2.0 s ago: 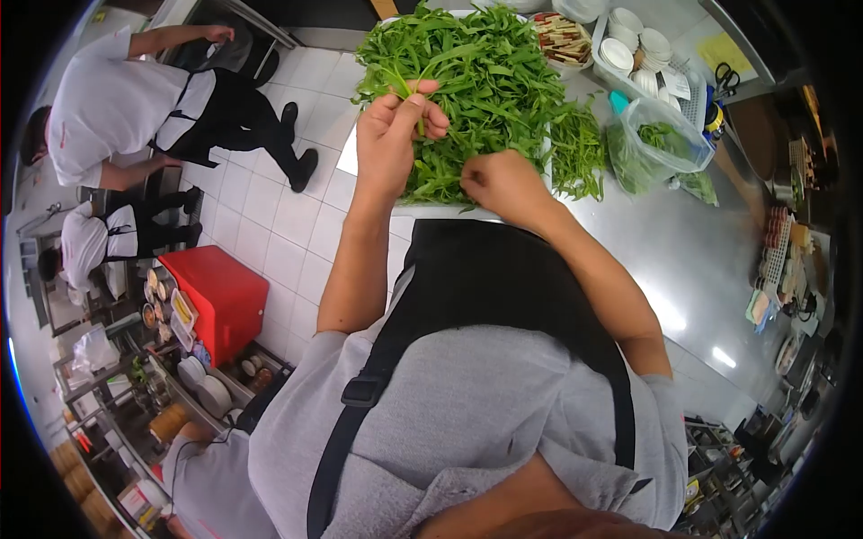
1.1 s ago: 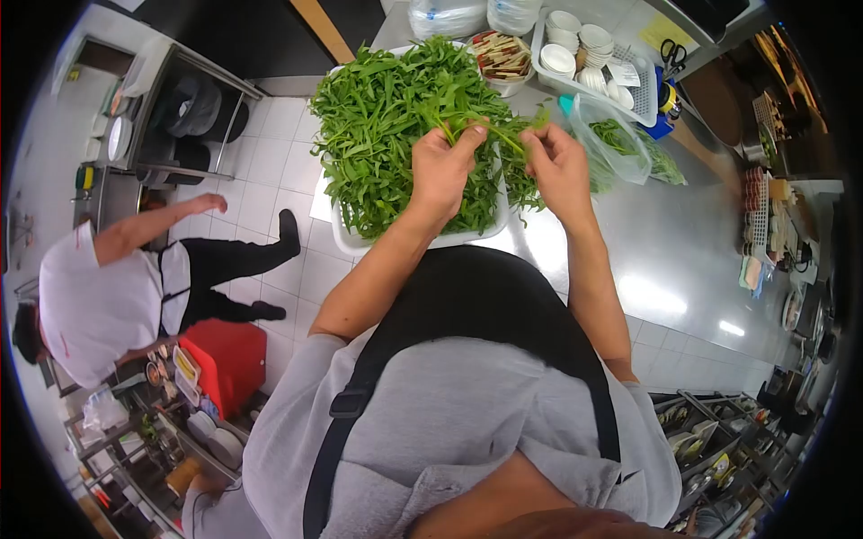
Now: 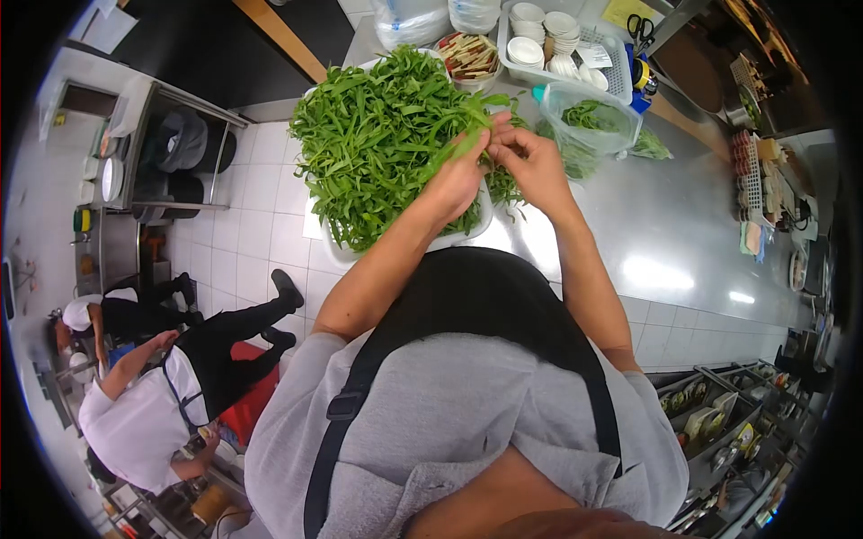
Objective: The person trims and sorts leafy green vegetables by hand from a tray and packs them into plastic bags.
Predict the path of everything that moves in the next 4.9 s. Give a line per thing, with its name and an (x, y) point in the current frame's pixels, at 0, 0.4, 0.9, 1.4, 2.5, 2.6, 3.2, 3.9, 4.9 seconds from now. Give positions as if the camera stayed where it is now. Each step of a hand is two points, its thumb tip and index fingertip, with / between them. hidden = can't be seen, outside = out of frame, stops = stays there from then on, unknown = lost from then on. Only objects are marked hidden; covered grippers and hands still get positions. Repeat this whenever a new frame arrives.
clear plastic bag of greens: (587, 129) (587, 129) (577, 132) (585, 137) (587, 140) (587, 140) (607, 138) (602, 129) (572, 118)
small bunch of leafy greens: (467, 131) (547, 117) (598, 97) (585, 123) hidden hidden hidden hidden hidden
left hand: (487, 125)/(504, 117) (522, 162)/(526, 149) (551, 101)/(542, 95) (562, 120)/(570, 100) (528, 127)/(542, 110) (530, 123)/(541, 106) (610, 103)/(607, 88) (586, 122)/(594, 108) (366, 222)/(366, 216)
right hand: (492, 150)/(489, 144) (539, 132)/(532, 130) (594, 106)/(592, 102) (607, 140)/(607, 138) (542, 183)/(548, 169) (572, 172)/(587, 163) (664, 110)/(671, 107) (641, 124)/(646, 115) (423, 234)/(412, 209)

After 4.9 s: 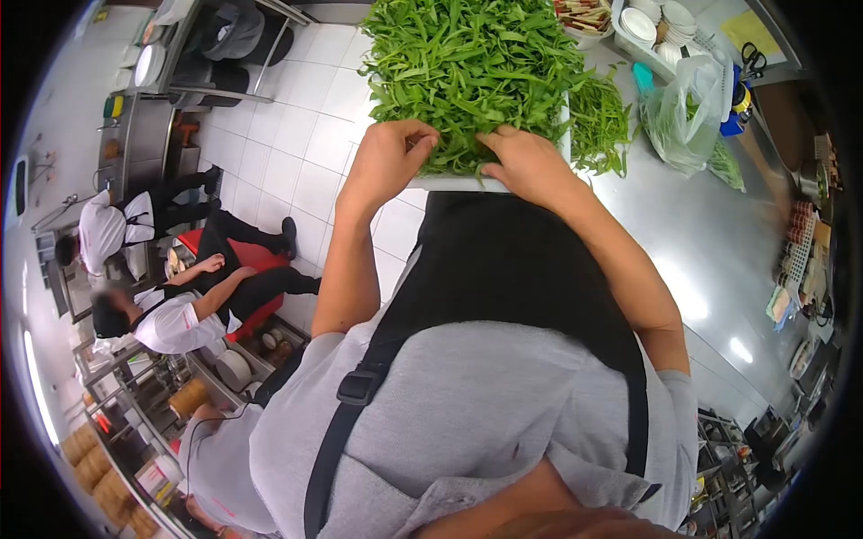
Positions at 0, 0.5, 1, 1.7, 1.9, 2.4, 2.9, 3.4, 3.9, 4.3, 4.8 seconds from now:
clump of leafy greens: hidden (498, 130) (508, 68) (509, 101) hidden hidden hidden hidden hidden hidden hidden
leafy green sprig: hidden hidden hidden hidden hidden (441, 35) (470, 67) (472, 76) (477, 82) (478, 69) (536, 72)
long leafy green stalk: hidden hidden hidden hidden hidden (527, 23) (505, 57) (519, 63) (518, 71) (620, 67) hidden
left hand: (431, 141)/(432, 135) (433, 153)/(434, 144) (487, 104)/(462, 60) (474, 96)/(474, 79) (466, 93)/(464, 84) (431, 60)/(437, 60) (506, 85)/(507, 83) (492, 79)/(495, 80) (498, 86)/(501, 83) (491, 70)/(496, 67) (547, 104)/(549, 91)
right hand: (489, 171)/(484, 141) (515, 135)/(515, 131) (523, 27)/(521, 31) (533, 91)/(535, 82) (513, 106)/(519, 97) (568, 52)/(562, 36) (535, 82)/(527, 70) (522, 97)/(522, 90) (530, 93)/(534, 92) (608, 97)/(609, 89) (580, 101)/(576, 89)

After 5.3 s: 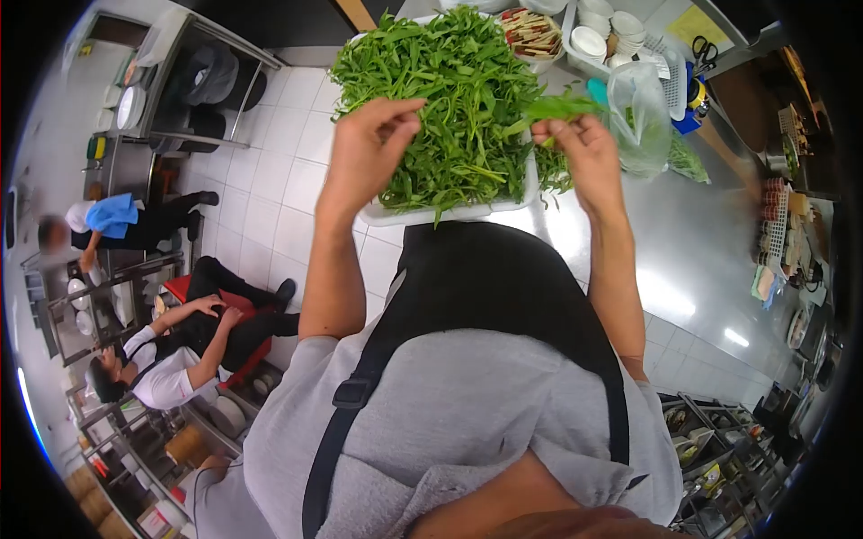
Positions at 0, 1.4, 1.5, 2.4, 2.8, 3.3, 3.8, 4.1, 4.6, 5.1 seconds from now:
leafy green sprig: (561, 110) (624, 136) (621, 136) (529, 146) (521, 143) (534, 137) (535, 143) (627, 108) (572, 133) (588, 138)
leafy green sprig: hidden hidden hidden (486, 176) (491, 154) (490, 131) (504, 149) (492, 138) (520, 141) (526, 137)
left hand: (415, 125)/(422, 104) (467, 163)/(470, 154) (457, 167)/(462, 158) (468, 179)/(472, 172) (487, 152)/(491, 145) (484, 126)/(483, 110) (503, 134)/(505, 134) (489, 120)/(500, 122) (517, 133)/(524, 135) (516, 135)/(518, 142)
right hand: (552, 121)/(547, 115) (609, 151)/(604, 129) (602, 147)/(595, 128) (520, 156)/(519, 159) (513, 163)/(511, 146) (526, 153)/(523, 141) (523, 154)/(519, 151) (624, 117)/(610, 104) (555, 151)/(560, 124) (569, 144)/(575, 137)

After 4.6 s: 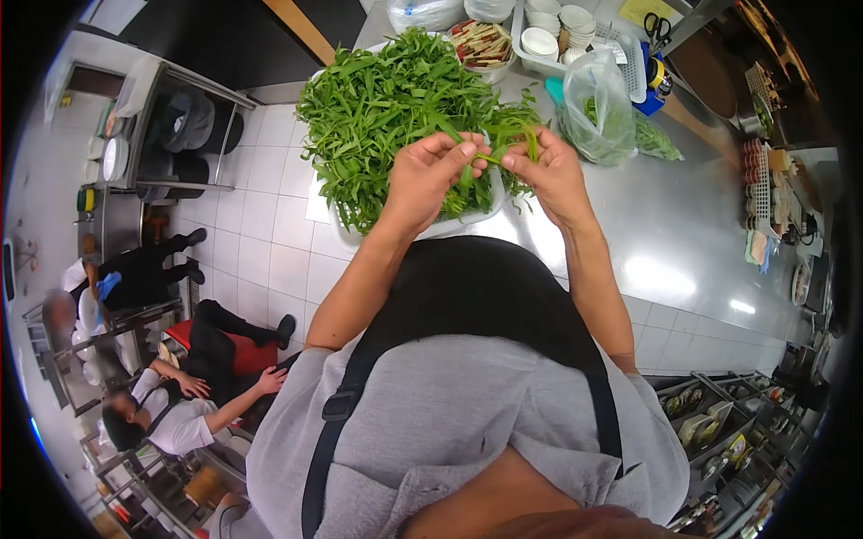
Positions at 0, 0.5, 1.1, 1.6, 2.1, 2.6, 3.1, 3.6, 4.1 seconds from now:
clear plastic bag of greens: (597, 110) (597, 110) (597, 110) (597, 110) (596, 116) (604, 128) (599, 123) (575, 134) hidden
leafy green sprig: (523, 136) (547, 138) (555, 129) (534, 102) (595, 73) (604, 109) hidden hidden hidden
leafy green sprig: (472, 154) (480, 148) (481, 154) (518, 105) (595, 73) (604, 109) hidden hidden hidden
left hand: (467, 146)/(475, 147) (469, 148)/(473, 154) (476, 154)/(479, 159) (524, 114)/(527, 111) (566, 58)/(568, 64) (600, 78)/(595, 80) (565, 81)/(562, 59) (370, 213)/(370, 226) (382, 233)/(372, 238)
right hand: (507, 157)/(510, 130) (530, 147)/(535, 138) (540, 134)/(549, 139) (544, 130)/(533, 135) (595, 89)/(594, 88) (613, 132)/(610, 132) (616, 123)/(612, 113) (457, 204)/(459, 192) (455, 200)/(458, 174)

